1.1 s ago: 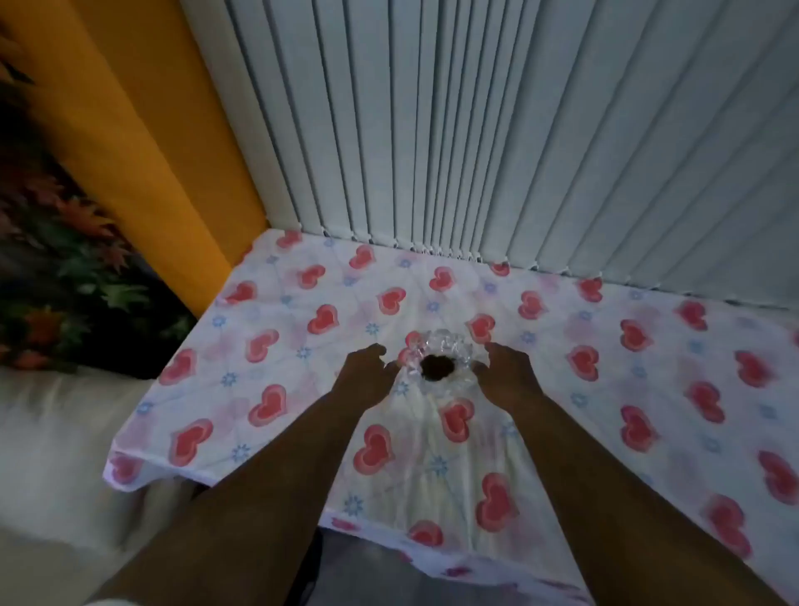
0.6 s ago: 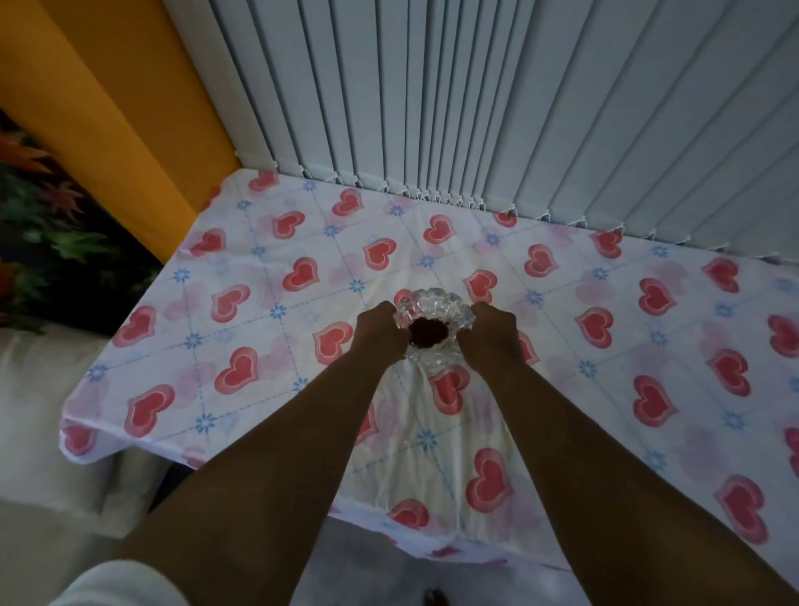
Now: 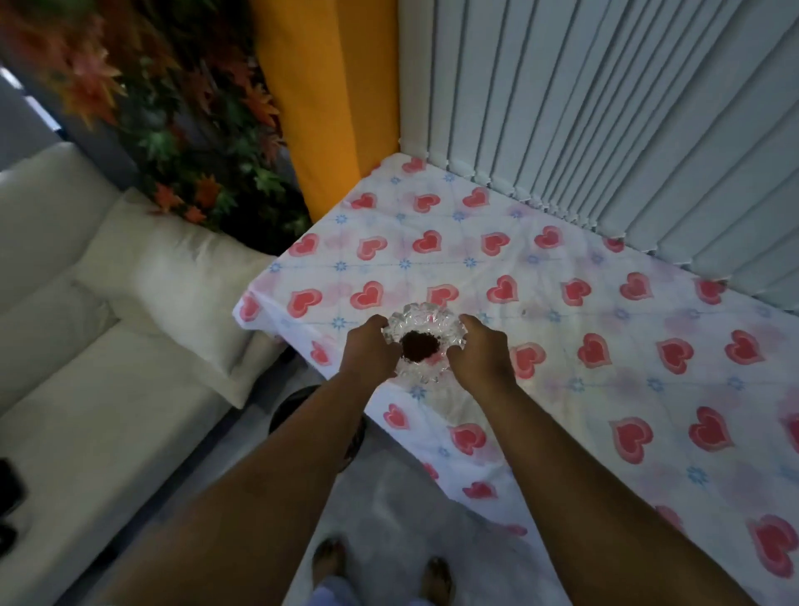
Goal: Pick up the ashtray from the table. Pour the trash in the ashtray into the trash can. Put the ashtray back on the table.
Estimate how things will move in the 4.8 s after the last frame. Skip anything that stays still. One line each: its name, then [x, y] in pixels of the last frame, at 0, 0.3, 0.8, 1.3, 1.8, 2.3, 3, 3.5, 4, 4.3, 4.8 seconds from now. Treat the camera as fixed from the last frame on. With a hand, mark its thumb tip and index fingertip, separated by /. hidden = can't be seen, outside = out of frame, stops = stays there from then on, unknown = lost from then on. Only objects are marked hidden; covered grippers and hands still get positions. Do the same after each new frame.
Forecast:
clear glass ashtray: [423, 340] [323, 405] [278, 463] [306, 441] [306, 438] [295, 452] [300, 454] [316, 428] [311, 437] [309, 439] [299, 435]
left hand: [393, 347]/[389, 325] [295, 406]/[292, 386] [252, 476]/[249, 452] [289, 449]/[284, 433] [279, 436]/[285, 426] [282, 448]/[268, 435] [286, 446]/[270, 434] [307, 444]/[281, 423] [320, 460]/[292, 423] [318, 461]/[291, 424] [310, 463]/[281, 418]
right hand: [453, 347]/[461, 318] [356, 404]/[356, 371] [294, 451]/[305, 443] [322, 422]/[306, 432] [313, 420]/[294, 432] [301, 471]/[284, 446] [302, 472]/[287, 445] [324, 412]/[314, 420] [316, 421]/[318, 414] [319, 462]/[318, 412] [301, 461]/[315, 406]

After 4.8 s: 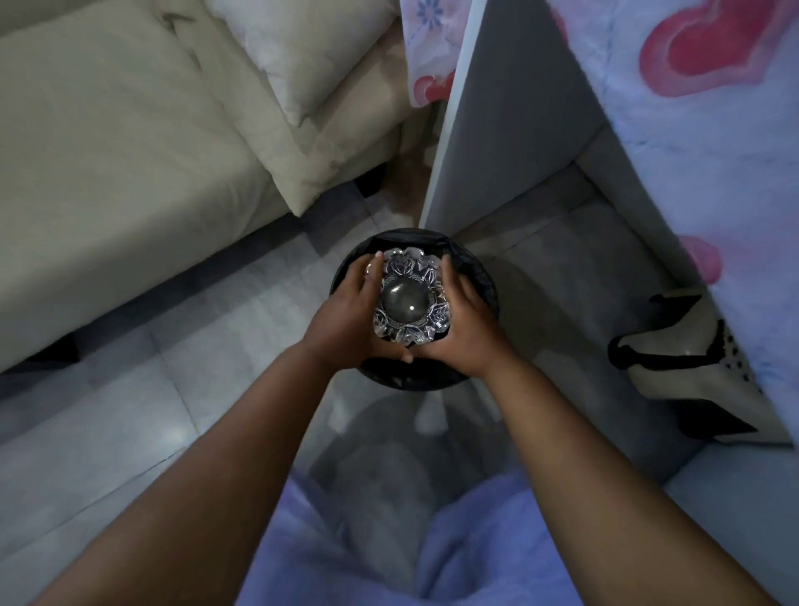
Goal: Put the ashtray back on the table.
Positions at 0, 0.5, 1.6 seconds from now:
clear glass ashtray: [407, 297] outside hidden

